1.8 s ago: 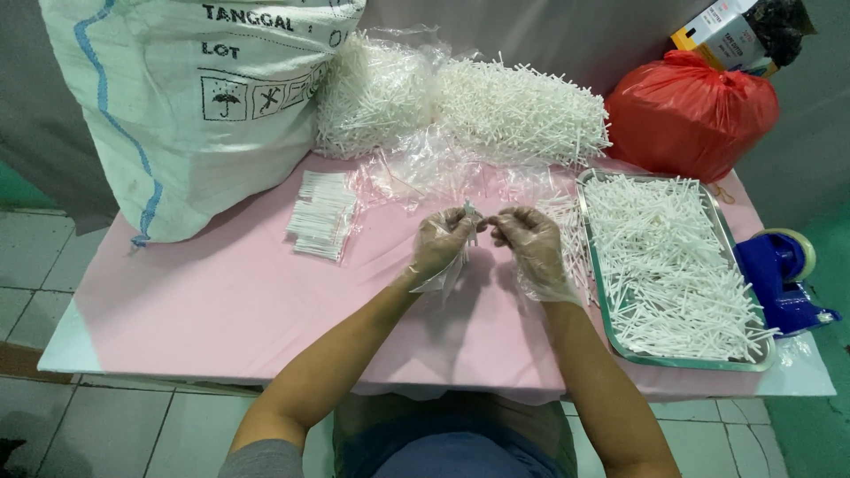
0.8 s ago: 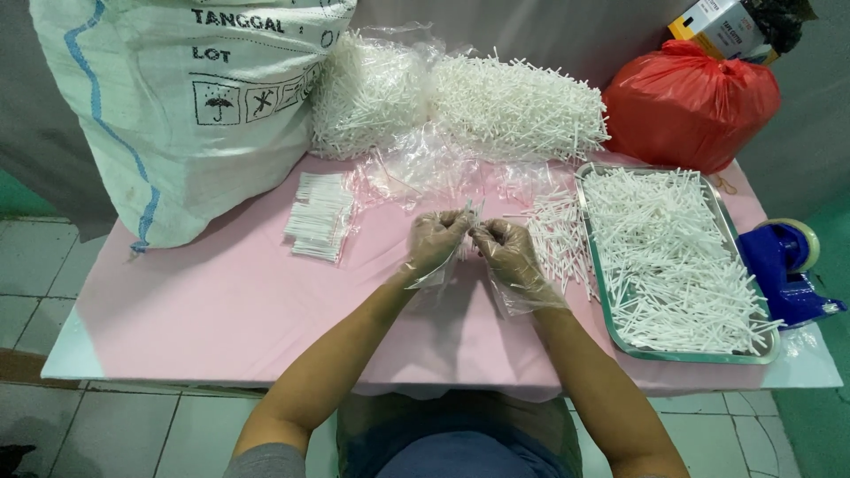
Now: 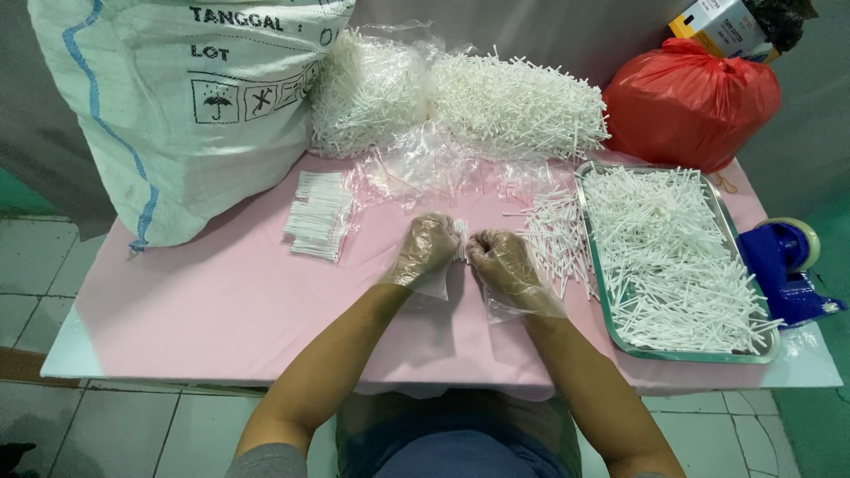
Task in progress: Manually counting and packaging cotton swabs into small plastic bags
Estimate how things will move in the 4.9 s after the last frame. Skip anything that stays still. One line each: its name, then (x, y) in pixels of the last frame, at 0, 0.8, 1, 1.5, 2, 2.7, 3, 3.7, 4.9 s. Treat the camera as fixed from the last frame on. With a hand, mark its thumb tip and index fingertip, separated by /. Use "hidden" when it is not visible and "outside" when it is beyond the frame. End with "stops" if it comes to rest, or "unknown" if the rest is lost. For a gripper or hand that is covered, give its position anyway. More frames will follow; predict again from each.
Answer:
small bunch of white cotton swabs: hidden hidden hidden (501, 223) (501, 222) (480, 228) (499, 221) (490, 225) (485, 223)
left hand: (450, 224)/(452, 222) (463, 232)/(457, 227) (460, 230)/(455, 225) (485, 237)/(491, 234) (486, 239)/(491, 236) (483, 225)/(483, 227) (490, 237)/(494, 235) (490, 235)/(496, 235) (485, 227)/(489, 228)
right hand: (469, 250)/(468, 251) (505, 231)/(506, 221) (505, 226)/(506, 222) (507, 216)/(510, 216) (507, 215)/(509, 216) (476, 233)/(472, 234) (496, 218)/(495, 216) (508, 217)/(505, 199) (521, 210)/(522, 203)

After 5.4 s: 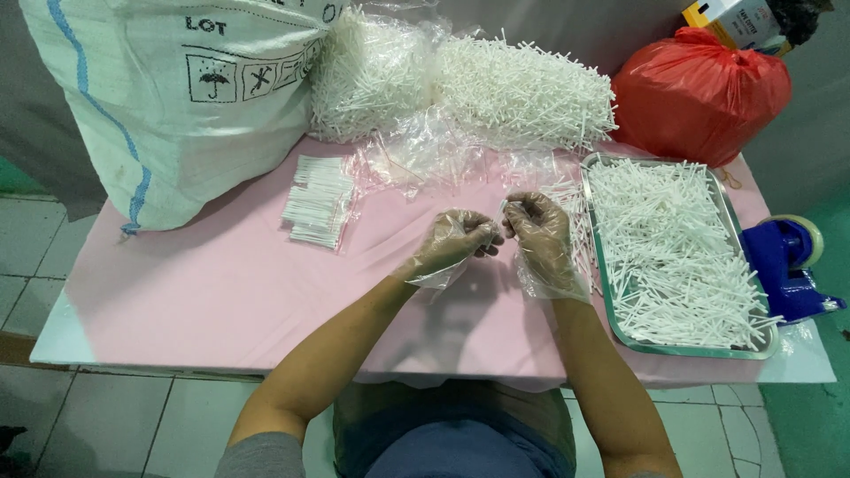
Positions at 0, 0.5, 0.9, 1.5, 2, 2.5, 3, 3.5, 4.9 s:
small bunch of white cotton swabs: (499, 219) (493, 214) (483, 208) (487, 209) (495, 217) (494, 219) (483, 208) (478, 207) (488, 210)
left hand: (497, 226)/(499, 230) (494, 222)/(497, 222) (485, 217)/(487, 217) (489, 219)/(492, 220) (497, 225)/(494, 224) (503, 227)/(497, 228) (492, 217)/(485, 219) (485, 213)/(480, 216) (496, 223)/(499, 221)
right hand: (508, 206)/(511, 197) (521, 208)/(524, 205) (517, 220)/(520, 217) (512, 207)/(514, 215) (501, 210)/(498, 217) (500, 209)/(496, 216) (545, 217)/(548, 212) (544, 221)/(545, 217) (488, 216)/(494, 213)

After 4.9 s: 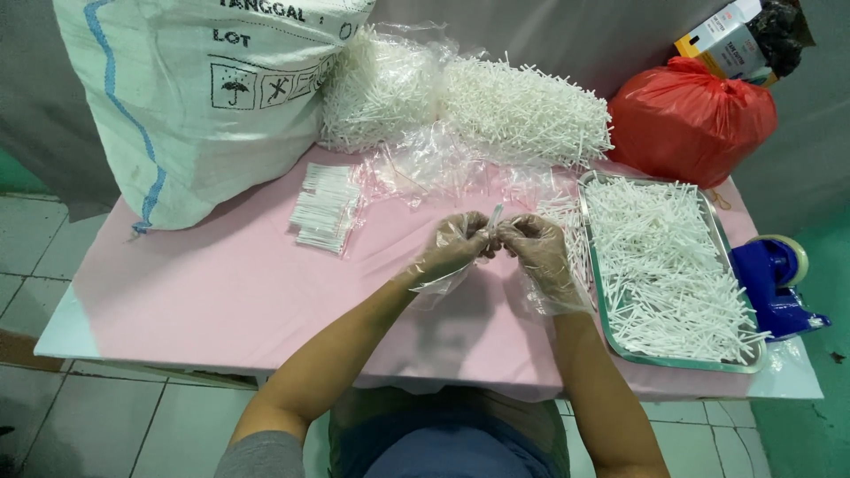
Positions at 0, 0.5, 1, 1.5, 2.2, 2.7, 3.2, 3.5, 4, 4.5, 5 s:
small clear plastic bag: hidden hidden hidden hidden hidden hidden hidden hidden (459, 164) (450, 147) (455, 168)
left hand: (501, 236)/(504, 234) (500, 237)/(500, 236) (494, 237)/(495, 238) (419, 225)/(424, 226) (466, 233)/(452, 230) (465, 235)/(456, 237) (468, 220)/(453, 223) (466, 217)/(451, 222) (463, 218)/(451, 222) (464, 226)/(454, 231) (477, 173)/(411, 139)
right hand: (494, 228)/(500, 226) (493, 226)/(493, 224) (492, 226)/(493, 226) (484, 237)/(484, 242) (475, 247)/(470, 251) (475, 249)/(470, 247) (481, 250)/(478, 247) (487, 237)/(485, 235) (463, 162)/(466, 159) (462, 135)/(463, 135) (470, 177)/(471, 175)

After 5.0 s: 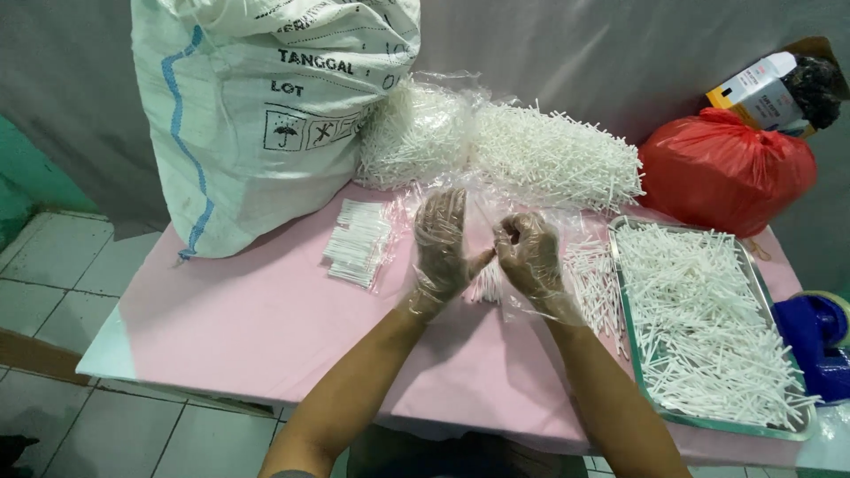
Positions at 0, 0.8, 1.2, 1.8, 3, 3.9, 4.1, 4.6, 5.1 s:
small clear plastic bag: (482, 220) (496, 244) (481, 230) (471, 242) (448, 233) (449, 233) (449, 234) (461, 245) (479, 252)
few white cotton swabs: hidden hidden hidden hidden hidden (495, 275) (489, 265) (472, 262) (483, 257)
left hand: (504, 230)/(441, 196) (509, 260)/(495, 225) (506, 251)/(472, 198) (471, 224)/(467, 208) (424, 203)/(453, 209) (417, 207)/(455, 209) (416, 208)/(454, 209) (443, 221)/(477, 218) (481, 228)/(489, 223)
right hand: (496, 229)/(498, 228) (506, 248)/(513, 243) (529, 236)/(531, 237) (478, 255)/(477, 252) (497, 277)/(507, 287) (488, 280)/(495, 290) (486, 277)/(490, 287) (475, 278)/(470, 282) (485, 263)/(490, 259)

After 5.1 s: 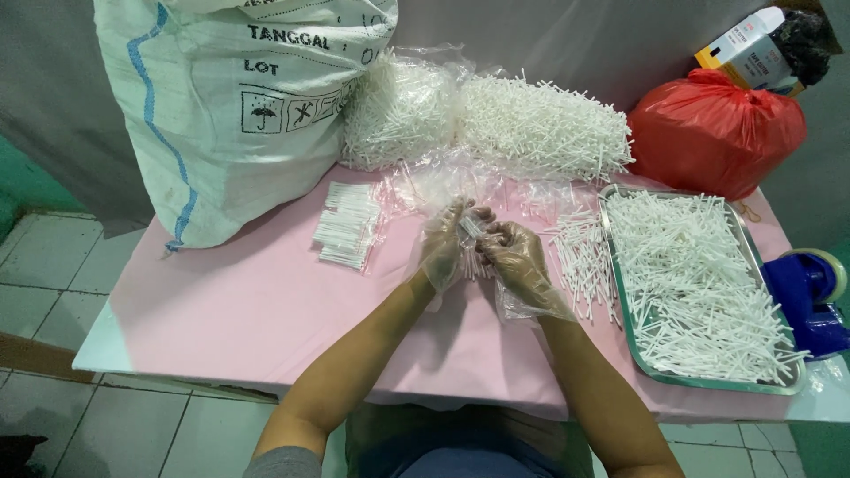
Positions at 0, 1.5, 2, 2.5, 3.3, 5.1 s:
small clear plastic bag: (469, 226) (467, 227) (467, 228) (474, 224) (473, 226) (440, 200)
left hand: (469, 202)/(477, 198) (476, 209)/(480, 201) (477, 209)/(490, 205) (477, 214)/(488, 206) (490, 194)/(494, 214) (419, 214)/(426, 180)
right hand: (474, 236)/(480, 232) (468, 238)/(477, 225) (470, 239)/(472, 229) (473, 229)/(480, 225) (473, 233)/(471, 217) (516, 243)/(497, 250)

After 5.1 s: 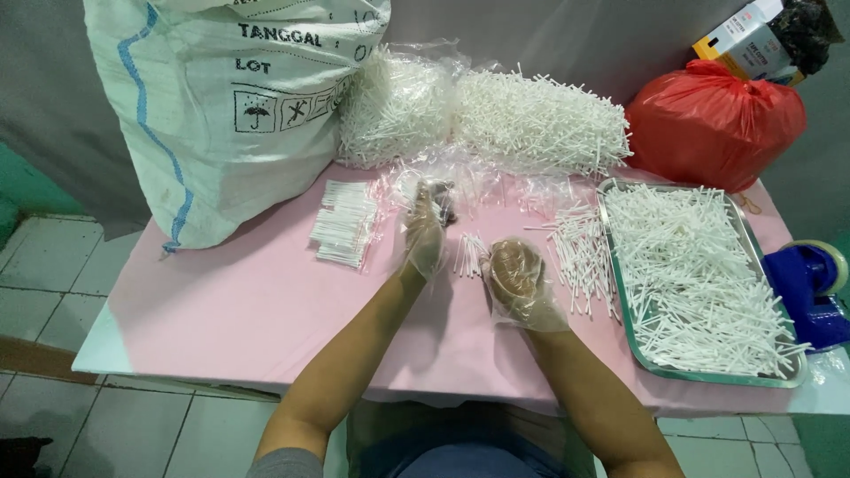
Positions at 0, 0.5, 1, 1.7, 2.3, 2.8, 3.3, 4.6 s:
small clear plastic bag: (437, 203) (436, 209) (450, 213) (448, 214) (462, 217) (463, 217) (461, 212) (480, 221)
few white cotton swabs: hidden (489, 254) (476, 227) (475, 225) (478, 234) (482, 222) (482, 225) (490, 217)
left hand: (415, 218)/(423, 183) (420, 233)/(431, 190) (466, 191)/(431, 216) (451, 198)/(446, 207) (449, 217)/(445, 200) (447, 221)/(435, 207) (441, 224)/(426, 215) (458, 222)/(451, 221)
right hand: (514, 249)/(494, 256) (502, 261)/(491, 255) (480, 236)/(476, 241) (488, 232)/(486, 243) (488, 233)/(487, 243) (494, 225)/(495, 227) (502, 229)/(503, 230) (498, 218)/(499, 215)

